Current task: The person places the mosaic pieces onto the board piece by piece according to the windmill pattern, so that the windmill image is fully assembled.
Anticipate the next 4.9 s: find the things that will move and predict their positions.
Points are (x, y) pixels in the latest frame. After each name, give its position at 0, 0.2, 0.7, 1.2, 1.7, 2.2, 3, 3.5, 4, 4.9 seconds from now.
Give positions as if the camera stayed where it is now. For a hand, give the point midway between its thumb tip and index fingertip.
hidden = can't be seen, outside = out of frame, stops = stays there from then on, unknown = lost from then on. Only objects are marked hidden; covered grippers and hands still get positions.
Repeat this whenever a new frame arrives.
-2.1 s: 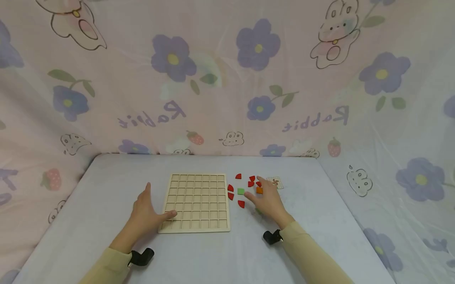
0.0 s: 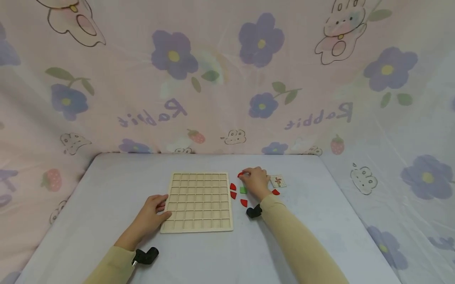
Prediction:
red quarter-circle mosaic piece: (240, 175) (240, 175) (241, 175) (217, 181) (203, 184) stops
right hand: (243, 175) (243, 175) (244, 177) (222, 180) (206, 182) (201, 183) (201, 183) (202, 183) (202, 182) (217, 182)

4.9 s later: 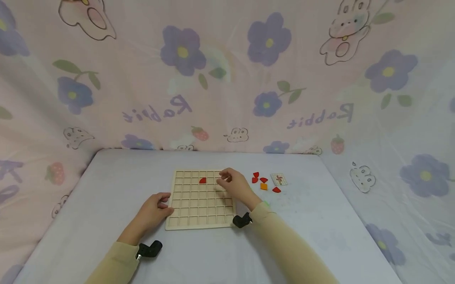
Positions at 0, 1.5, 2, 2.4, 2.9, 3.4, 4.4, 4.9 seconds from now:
red quarter-circle mosaic piece: hidden (245, 198) (245, 198) (246, 198) (242, 190) (221, 185) (202, 185) (202, 185)
right hand: (220, 179) (247, 200) (247, 202) (248, 202) (243, 194) (223, 187) (204, 186) (204, 187)

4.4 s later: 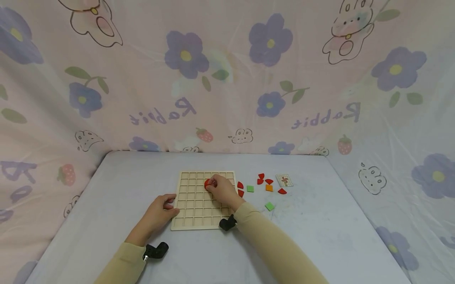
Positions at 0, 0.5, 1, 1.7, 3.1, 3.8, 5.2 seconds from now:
right hand: (209, 187) (209, 188) (208, 188) (216, 186) (242, 192) (242, 193) (247, 194)

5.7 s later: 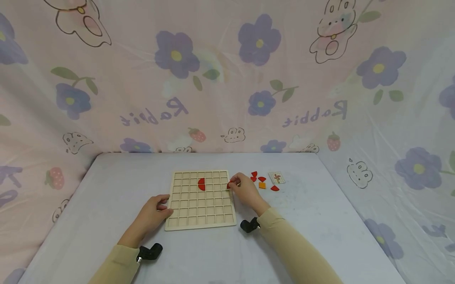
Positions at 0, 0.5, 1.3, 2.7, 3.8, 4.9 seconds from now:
red quarter-circle mosaic piece: (229, 186) (213, 185) (209, 187) stops
right hand: (232, 184) (214, 183) (209, 186) (210, 189) (220, 184) (235, 183)

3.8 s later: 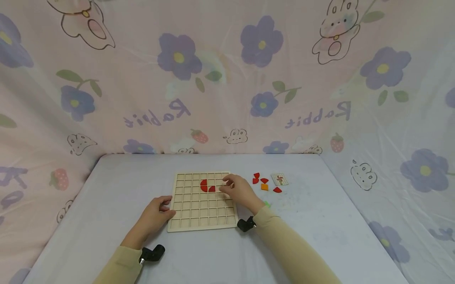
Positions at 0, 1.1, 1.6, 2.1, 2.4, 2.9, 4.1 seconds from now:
red quarter-circle mosaic piece: hidden (235, 184) (236, 184) (237, 186) (237, 187) (238, 184) (219, 188)
right hand: (223, 186) (238, 184) (236, 184) (237, 186) (238, 187) (239, 184) (220, 188)

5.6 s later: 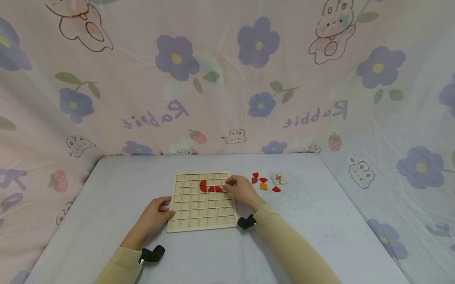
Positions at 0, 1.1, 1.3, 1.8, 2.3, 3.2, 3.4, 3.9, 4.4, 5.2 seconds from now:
red quarter-circle mosaic piece: (276, 189) (276, 189) (276, 189) (276, 188) (276, 188) (276, 191) (276, 189) (269, 185) (223, 189) (193, 196)
right hand: (225, 186) (275, 185) (279, 187) (279, 190) (278, 190) (278, 193) (279, 193) (270, 187) (225, 189) (196, 196)

